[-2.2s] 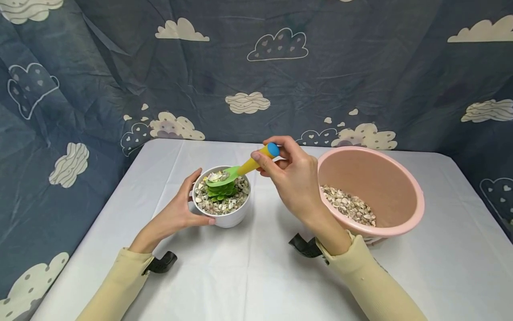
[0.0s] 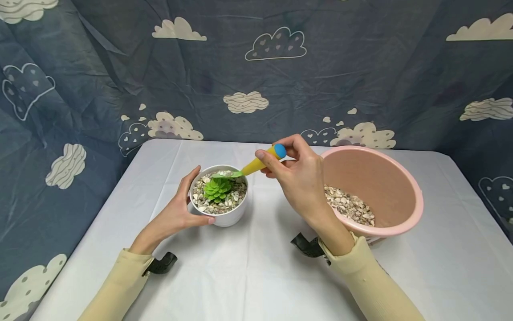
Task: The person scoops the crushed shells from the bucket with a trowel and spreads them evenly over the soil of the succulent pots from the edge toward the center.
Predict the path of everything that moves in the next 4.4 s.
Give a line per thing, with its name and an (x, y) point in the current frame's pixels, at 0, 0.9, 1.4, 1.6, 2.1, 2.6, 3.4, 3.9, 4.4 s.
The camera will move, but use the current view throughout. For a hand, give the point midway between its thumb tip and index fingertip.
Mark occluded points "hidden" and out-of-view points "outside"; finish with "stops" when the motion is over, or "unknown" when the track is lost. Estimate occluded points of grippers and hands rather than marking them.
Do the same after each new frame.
green trowel with yellow handle: (244, 171) (246, 169) (247, 163) (246, 161) (251, 156) (277, 158) (348, 160) (394, 155) (372, 182)
right hand: (273, 153) (280, 153) (284, 148) (286, 148) (296, 144) (331, 150) (417, 149) (466, 134) (404, 149)

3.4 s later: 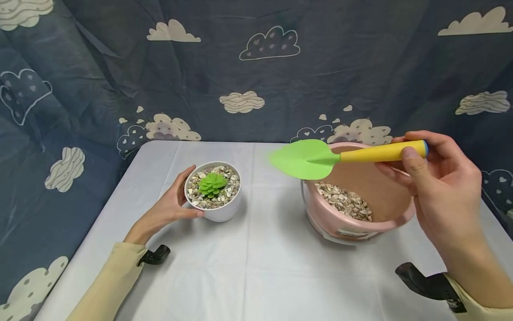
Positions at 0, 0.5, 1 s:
green trowel with yellow handle: (341, 157) (387, 151) (367, 178)
right hand: (408, 144) (456, 128) (397, 145)

